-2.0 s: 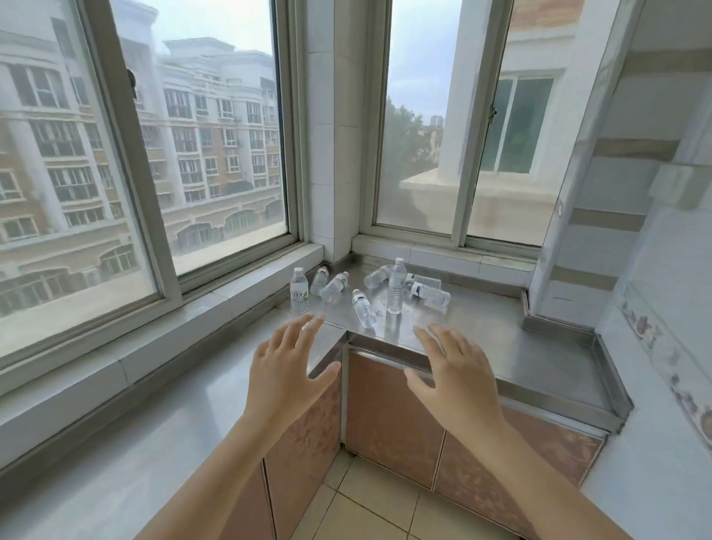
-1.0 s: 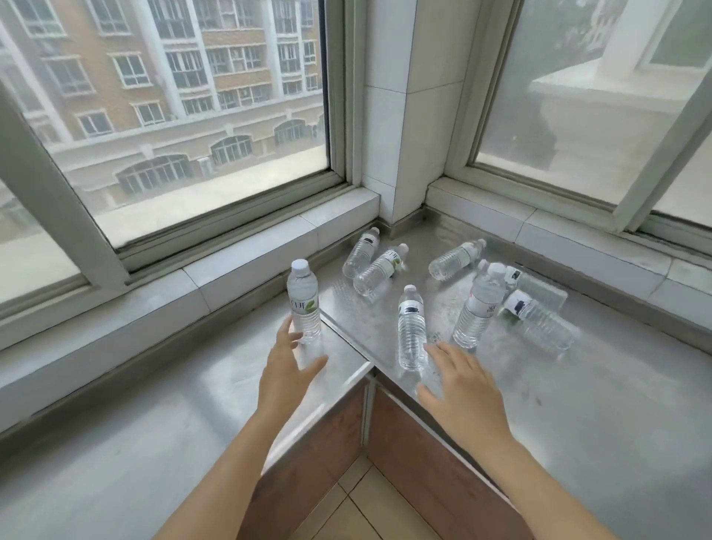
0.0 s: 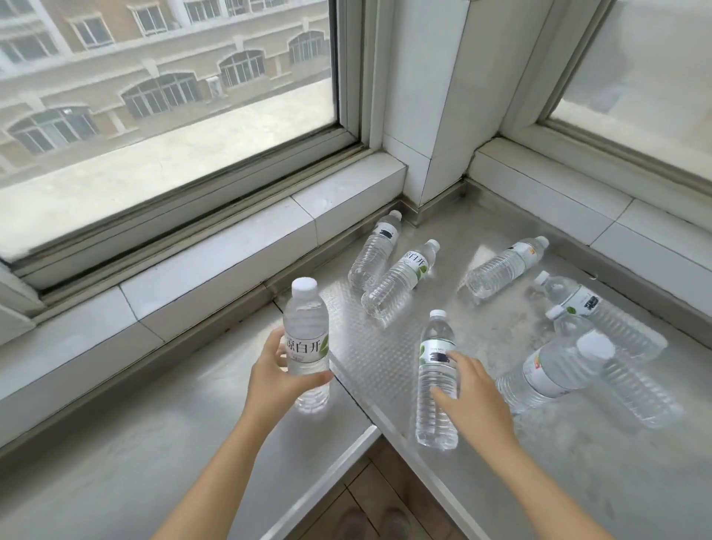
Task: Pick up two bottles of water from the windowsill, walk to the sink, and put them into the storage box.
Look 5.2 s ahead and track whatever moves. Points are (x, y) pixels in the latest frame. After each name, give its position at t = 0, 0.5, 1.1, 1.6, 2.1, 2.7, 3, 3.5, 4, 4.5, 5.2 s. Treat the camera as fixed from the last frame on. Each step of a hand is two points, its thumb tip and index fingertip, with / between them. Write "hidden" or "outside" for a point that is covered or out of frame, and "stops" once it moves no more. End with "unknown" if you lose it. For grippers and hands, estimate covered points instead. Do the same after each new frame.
clear water bottle with white cap: (308, 347) (352, 370) (305, 383) outside hidden hidden hidden hidden hidden hidden hidden
clear water bottle with black-marked label: (437, 381) (433, 381) (410, 375) (395, 461) outside hidden hidden hidden hidden hidden hidden
left hand: (332, 381)/(303, 330) (377, 382)/(346, 350) (339, 408)/(290, 345) outside/(149, 488) unknown
right hand: (433, 387)/(444, 353) (415, 378)/(436, 351) (393, 387)/(431, 317) (379, 510)/(402, 360) outside unknown

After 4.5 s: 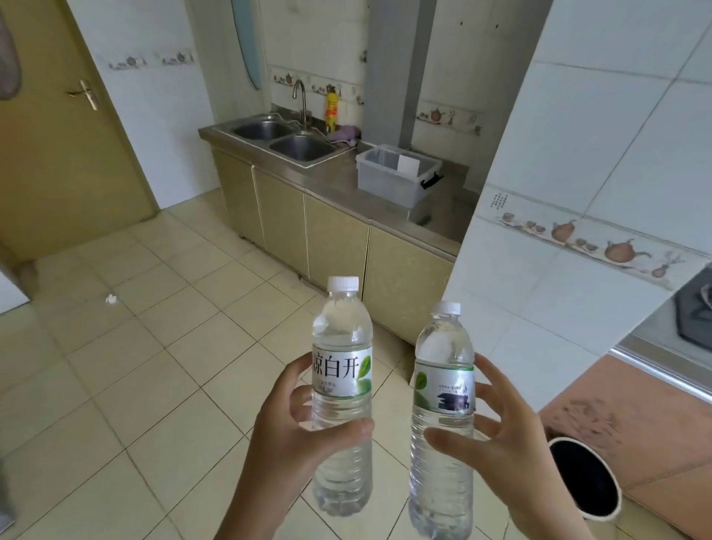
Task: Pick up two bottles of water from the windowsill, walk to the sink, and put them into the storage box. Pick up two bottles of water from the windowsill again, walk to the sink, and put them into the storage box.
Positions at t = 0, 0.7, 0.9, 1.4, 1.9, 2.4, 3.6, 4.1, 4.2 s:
clear water bottle with white cap: (342, 397) (356, 182) (348, 162) (371, 119) (412, 133) (416, 149) (413, 153) (410, 133) (410, 133)
clear water bottle with black-marked label: (443, 421) (403, 194) (390, 176) (400, 138) (428, 134) (430, 146) (425, 153) (420, 135) (420, 135)
left hand: (373, 440)/(326, 355) (368, 195)/(344, 179) (358, 174)/(340, 160) (377, 130)/(371, 118) (415, 142)/(411, 133) (418, 163)/(416, 149) (413, 163)/(411, 152) (403, 142)/(408, 140) (402, 143)/(408, 140)
right hand: (426, 442)/(466, 358) (395, 205)/(409, 170) (384, 186)/(398, 159) (392, 147)/(414, 128) (418, 142)/(439, 128) (418, 155)/(439, 144) (414, 163)/(439, 154) (415, 136)/(428, 142) (414, 139)/(427, 145)

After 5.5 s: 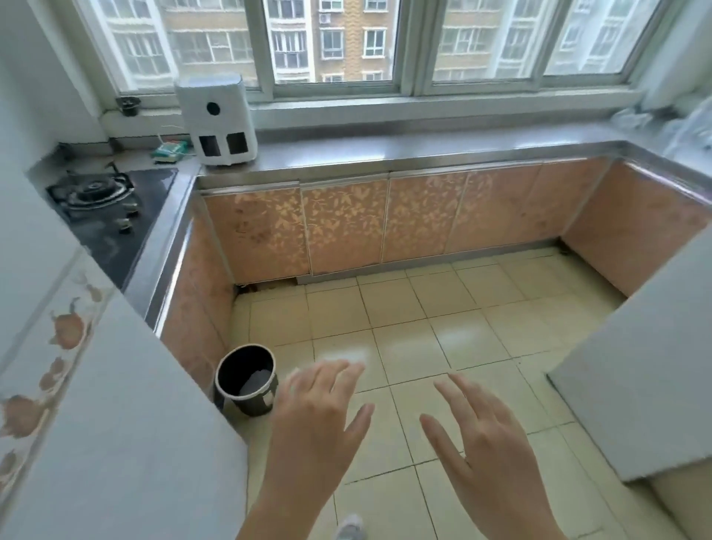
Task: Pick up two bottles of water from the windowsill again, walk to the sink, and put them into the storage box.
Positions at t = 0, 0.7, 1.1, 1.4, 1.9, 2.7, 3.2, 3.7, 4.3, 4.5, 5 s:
clear water bottle with white cap: hidden (695, 121) (695, 121) (695, 121) (695, 121) (695, 121) (695, 121) (695, 121) (711, 121) stops
left hand: (368, 407)/(358, 373) (490, 241)/(486, 232) (538, 181)/(532, 177) (545, 161)/(541, 158) (579, 131)/(580, 129) (655, 110)/(653, 105) (693, 106)/(693, 104) (703, 127)/(701, 106) (707, 129)/outside outside/(708, 112) outside/(711, 111)
right hand: (432, 414)/(435, 390) (537, 237)/(540, 245) (573, 179)/(577, 179) (571, 156)/(576, 160) (603, 128)/(609, 135) (669, 110)/(675, 111) (709, 101)/outside outside outside outside outside

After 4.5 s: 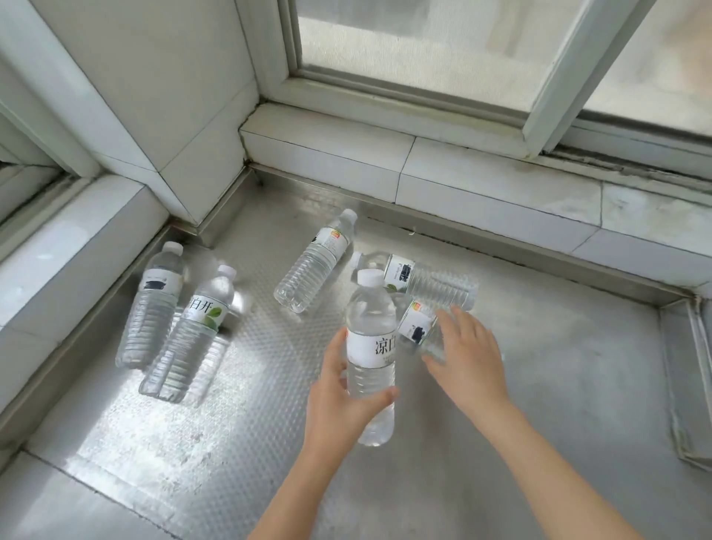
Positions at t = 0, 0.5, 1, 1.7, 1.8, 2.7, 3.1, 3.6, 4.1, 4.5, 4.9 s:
clear water bottle with white cap: (372, 356) (366, 357) (421, 402) outside hidden hidden hidden hidden hidden hidden hidden
clear water bottle with black-marked label: (434, 334) (438, 348) (518, 425) hidden hidden hidden hidden hidden hidden hidden hidden
left hand: (398, 398)/(353, 327) (390, 393)/(358, 321) (442, 471)/(418, 348) unknown
right hand: (427, 355)/(439, 311) (424, 365)/(428, 312) (482, 445)/(534, 374) unknown

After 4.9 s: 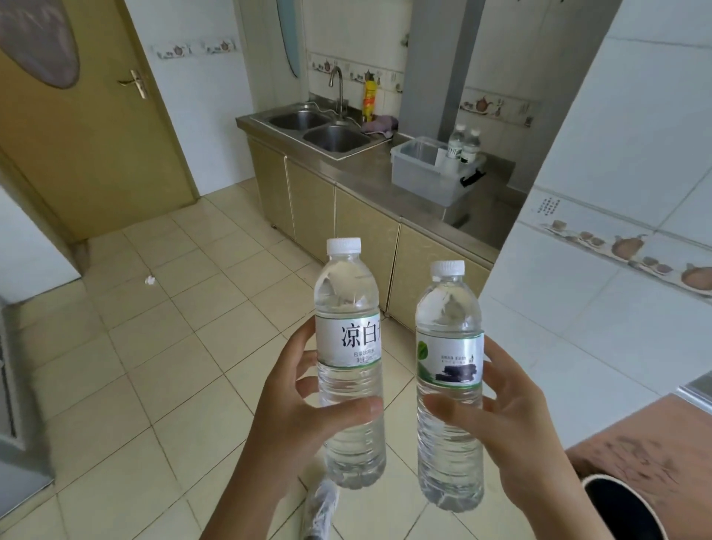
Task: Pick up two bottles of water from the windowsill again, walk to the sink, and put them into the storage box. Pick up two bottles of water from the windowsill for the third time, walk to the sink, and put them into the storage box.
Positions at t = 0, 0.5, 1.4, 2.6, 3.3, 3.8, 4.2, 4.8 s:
clear water bottle with white cap: (349, 364) (358, 192) (425, 117) (449, 158) (447, 159) (448, 151) stops
clear water bottle with black-marked label: (449, 386) (414, 204) (460, 127) (465, 150) stops
left hand: (380, 418)/(327, 314) (369, 207)/(351, 173) (431, 127)/(422, 108) (447, 168)/(445, 154) (448, 167)/(448, 159) (450, 134)/(454, 124) (453, 131)/(467, 121) (446, 168)/(470, 177)
right hand: (423, 410)/(449, 341) (401, 221)/(418, 189) (447, 134)/(468, 121) (452, 160)/(473, 147) (453, 161)/(475, 151) (470, 143)/(487, 140) (461, 140)/(481, 144) (434, 187)/(453, 207)

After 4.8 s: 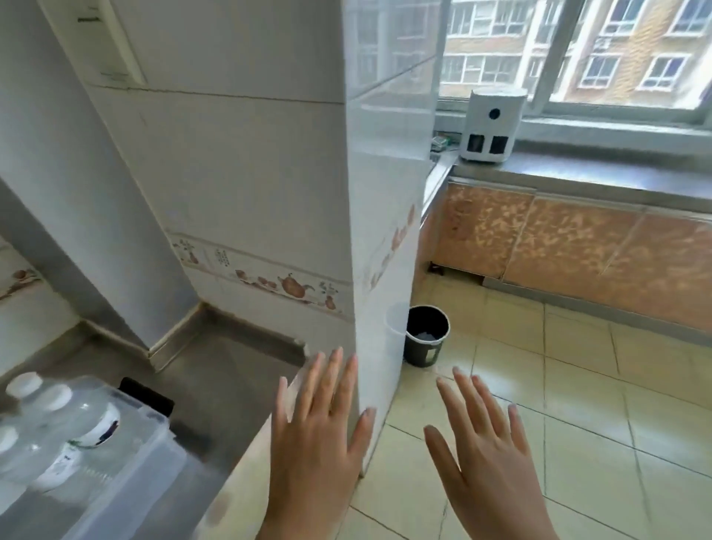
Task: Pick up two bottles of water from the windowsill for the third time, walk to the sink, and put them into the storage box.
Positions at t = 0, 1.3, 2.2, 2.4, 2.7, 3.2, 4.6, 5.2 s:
left hand: (367, 399)/(348, 363) outside outside outside outside outside outside outside
right hand: (433, 419)/(440, 385) outside outside outside outside outside outside outside

